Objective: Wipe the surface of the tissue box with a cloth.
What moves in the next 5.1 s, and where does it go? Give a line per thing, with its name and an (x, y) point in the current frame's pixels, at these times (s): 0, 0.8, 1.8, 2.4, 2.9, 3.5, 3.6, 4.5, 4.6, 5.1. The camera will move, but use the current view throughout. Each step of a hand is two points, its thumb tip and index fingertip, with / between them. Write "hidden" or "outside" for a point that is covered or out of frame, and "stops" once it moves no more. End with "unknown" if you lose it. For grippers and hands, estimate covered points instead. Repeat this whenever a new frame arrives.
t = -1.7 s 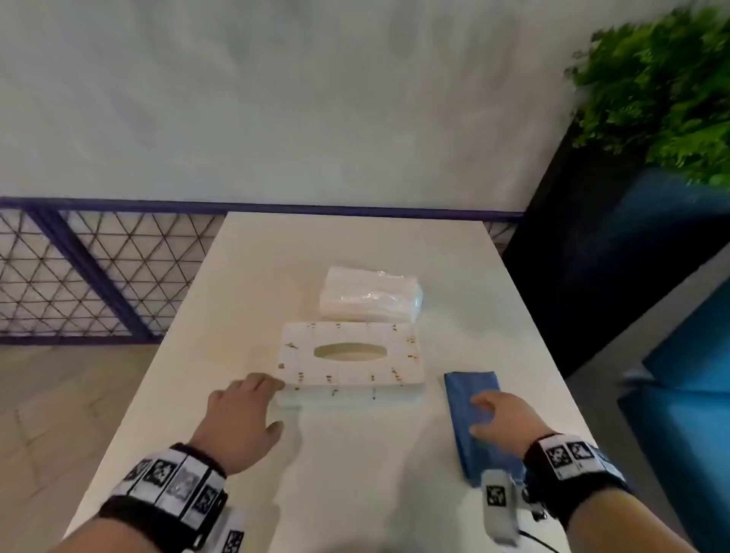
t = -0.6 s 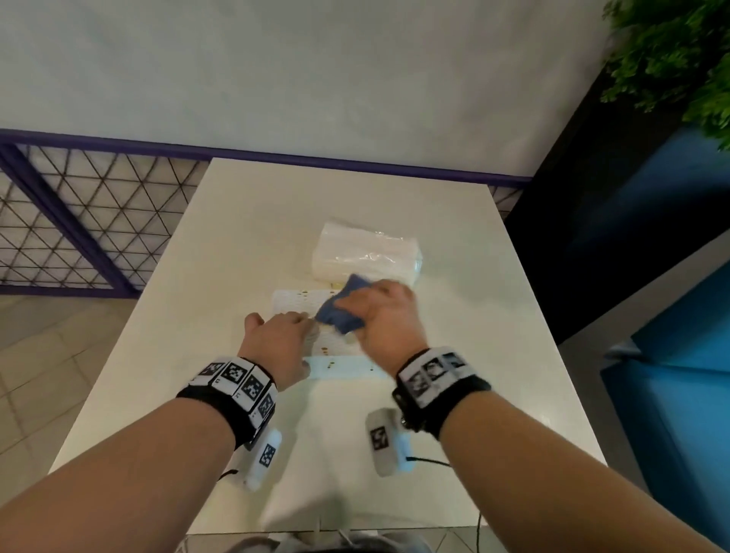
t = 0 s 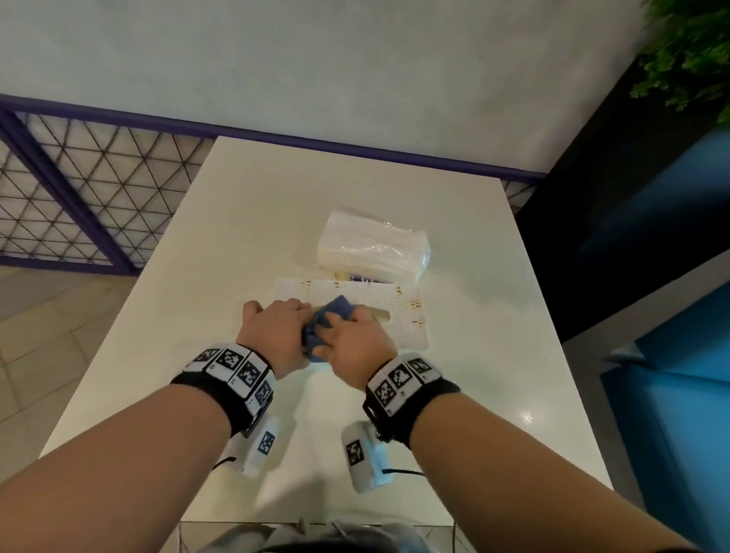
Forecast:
white plastic tissue box: (351, 319) (350, 325) (352, 322) (349, 321) (350, 322) (360, 335) (357, 335) (364, 328) stops
blue cloth: (327, 324) (400, 324) (403, 314) (394, 295) (395, 298) (471, 321) (468, 321) (353, 359) (367, 327) (362, 338)
left hand: (311, 350)/(313, 325) (312, 351)/(320, 317) (351, 341)/(367, 331) (347, 337)/(361, 336) (347, 343)/(363, 333) (327, 332)/(361, 329) (326, 327)/(362, 321) (337, 375)/(338, 334) (340, 379)/(340, 328) (338, 379)/(342, 321)
right hand: (355, 362)/(355, 360) (399, 330)/(394, 325) (399, 331)/(398, 300) (397, 305)/(399, 275) (392, 312)/(393, 282) (467, 306)/(466, 306) (463, 306)/(464, 300) (354, 364)/(358, 354) (369, 334)/(372, 322) (365, 343)/(372, 337)

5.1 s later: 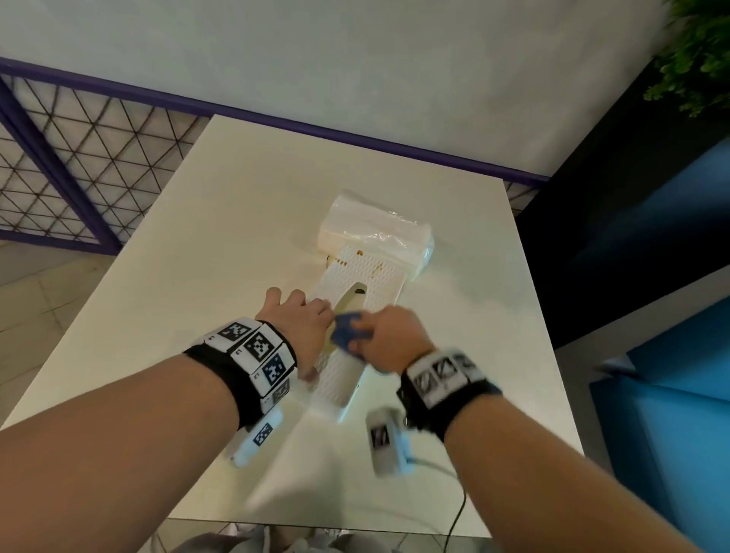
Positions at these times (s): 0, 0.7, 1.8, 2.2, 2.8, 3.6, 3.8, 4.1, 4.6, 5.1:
white plastic tissue box: (351, 325) (351, 325) (353, 331) (353, 329) (343, 345) (336, 354) (336, 349) (335, 347) (336, 347) (329, 351)
blue cloth: (348, 333) (340, 355) (365, 299) (345, 377) (377, 285) (358, 303) (367, 296) (370, 282) (370, 282) (347, 290)
left hand: (320, 374)/(329, 314) (319, 370)/(332, 308) (306, 373)/(329, 308) (311, 381)/(332, 309) (282, 394)/(320, 310) (280, 395)/(324, 313) (277, 393)/(323, 312) (277, 394)/(323, 312) (280, 392)/(323, 314) (281, 386)/(324, 313)
right hand: (351, 338)/(359, 332) (342, 364)/(333, 347) (371, 306)/(366, 289) (357, 379)/(348, 366) (376, 303)/(379, 283) (366, 316)/(366, 299) (378, 302)/(375, 286) (376, 286)/(372, 274) (386, 289)/(387, 291) (355, 312)/(357, 303)

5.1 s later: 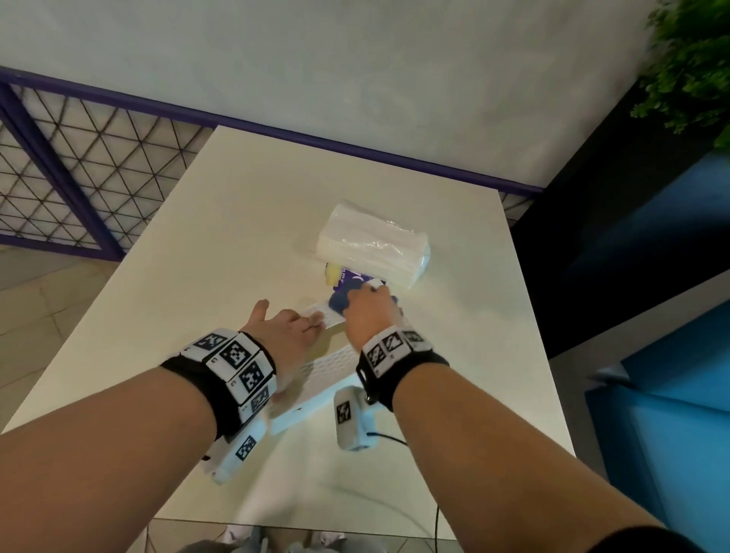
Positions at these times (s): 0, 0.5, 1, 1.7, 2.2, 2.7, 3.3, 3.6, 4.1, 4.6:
white plastic tissue box: (327, 356) (333, 353) (346, 346) (343, 345) (336, 349) (335, 352) (331, 356) (324, 356) (320, 357) (334, 345)
blue cloth: (346, 296) (381, 305) (297, 329) (270, 324) (287, 363) (372, 326) (338, 323) (348, 293) (336, 343) (436, 372)
left hand: (280, 390)/(323, 319) (289, 424)/(272, 330) (283, 424)/(269, 303) (282, 422)/(253, 299) (284, 424)/(260, 303) (282, 428)/(266, 329) (277, 428)/(266, 337) (275, 427)/(268, 340) (285, 421)/(264, 315) (334, 364)/(342, 326)
right hand: (353, 318)/(355, 309) (389, 305)/(393, 290) (282, 356)/(273, 325) (260, 358)/(254, 337) (304, 372)/(282, 358) (382, 334)/(373, 321) (347, 341)/(342, 320) (348, 311)/(353, 297) (334, 338)/(327, 333) (451, 351)/(440, 347)

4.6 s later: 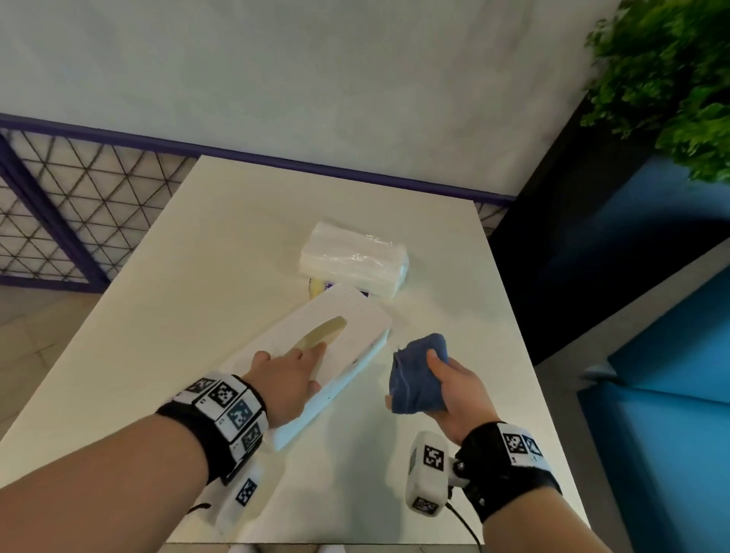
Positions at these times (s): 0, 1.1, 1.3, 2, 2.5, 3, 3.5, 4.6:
white plastic tissue box: (316, 356) (314, 260) (333, 301) (325, 299) (328, 291) (320, 310) (272, 276) (331, 270)
blue cloth: (417, 375) (300, 326) (351, 228) (350, 227) (372, 256) (401, 306) (374, 304) (311, 261)
left hand: (316, 374)/(324, 337) (300, 268)/(317, 258) (306, 294)/(324, 263) (301, 286)/(311, 255) (309, 284)/(320, 247) (301, 300)/(331, 277) (285, 332)/(315, 255) (295, 300)/(283, 252)
right hand: (430, 353)/(420, 351) (305, 350)/(294, 294) (352, 236)/(353, 197) (347, 237)/(359, 197) (373, 253)/(389, 215) (373, 278)/(404, 286) (363, 268)/(380, 272) (297, 289)/(309, 229)

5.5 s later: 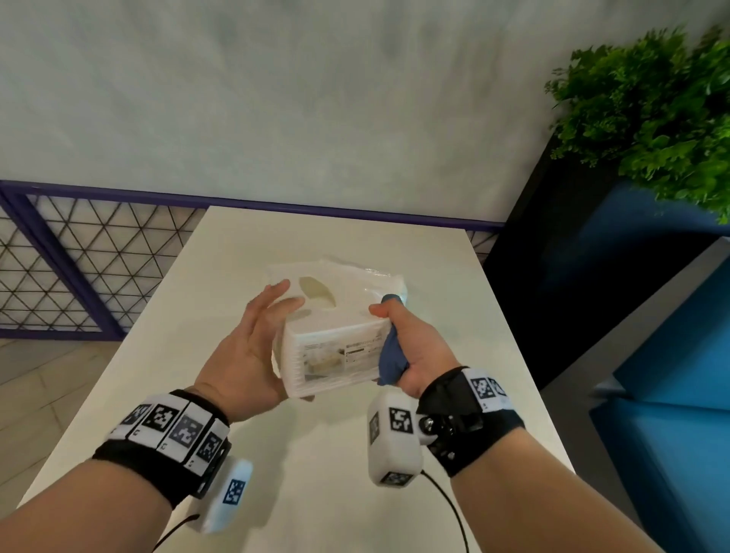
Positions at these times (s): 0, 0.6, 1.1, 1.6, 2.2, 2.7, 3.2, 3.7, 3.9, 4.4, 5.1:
white plastic tissue box: (331, 331) (307, 276) (324, 296) (338, 299) (338, 302) (316, 319) (320, 320) (317, 322) (310, 333) (329, 339) (302, 317)
blue cloth: (391, 342) (352, 312) (329, 274) (296, 301) (277, 304) (324, 285) (383, 284) (331, 299) (379, 299) (389, 333) (294, 299)
left hand: (317, 388)/(298, 303) (283, 352)/(264, 292) (294, 348)/(265, 301) (300, 346)/(276, 308) (285, 337)/(271, 304) (297, 361)/(289, 311) (281, 368)/(266, 310) (272, 366)/(260, 311) (263, 378)/(252, 318) (281, 400)/(268, 286) (275, 356)/(265, 299)
right hand: (363, 309)/(372, 327) (364, 277)/(367, 274) (331, 274)/(336, 243) (285, 323)/(295, 275) (277, 323)/(279, 282) (341, 284)/(341, 263) (391, 266)/(396, 250) (348, 293)/(348, 265) (391, 280)/(393, 269) (374, 312)/(385, 328) (314, 285)/(314, 261)

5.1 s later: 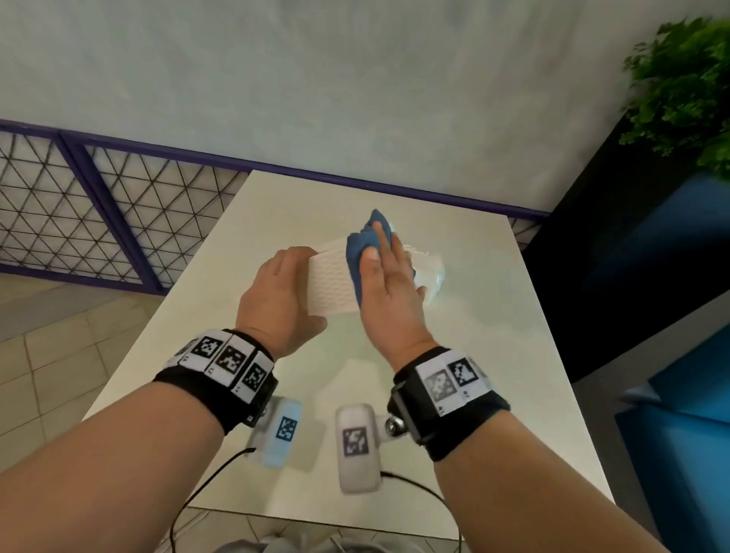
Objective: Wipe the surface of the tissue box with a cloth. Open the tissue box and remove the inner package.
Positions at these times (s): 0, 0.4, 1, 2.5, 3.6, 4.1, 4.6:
white plastic tissue box: (348, 280) (341, 284) (350, 285) (340, 340) (335, 303) (333, 321) (336, 330)
blue cloth: (366, 251) (361, 252) (391, 257) (460, 422) (452, 433) stops
left hand: (319, 316)/(314, 260) (317, 325)/(310, 263) (320, 331)/(312, 268) (341, 399)/(372, 364) (327, 342)/(315, 313) (323, 347)/(335, 323) (319, 368)/(333, 354)
right hand: (368, 248)/(367, 225) (356, 251)/(370, 225) (393, 237)/(393, 231) (459, 401)/(443, 386) (341, 319)/(363, 264) (349, 337)/(355, 324) (343, 355)/(370, 346)

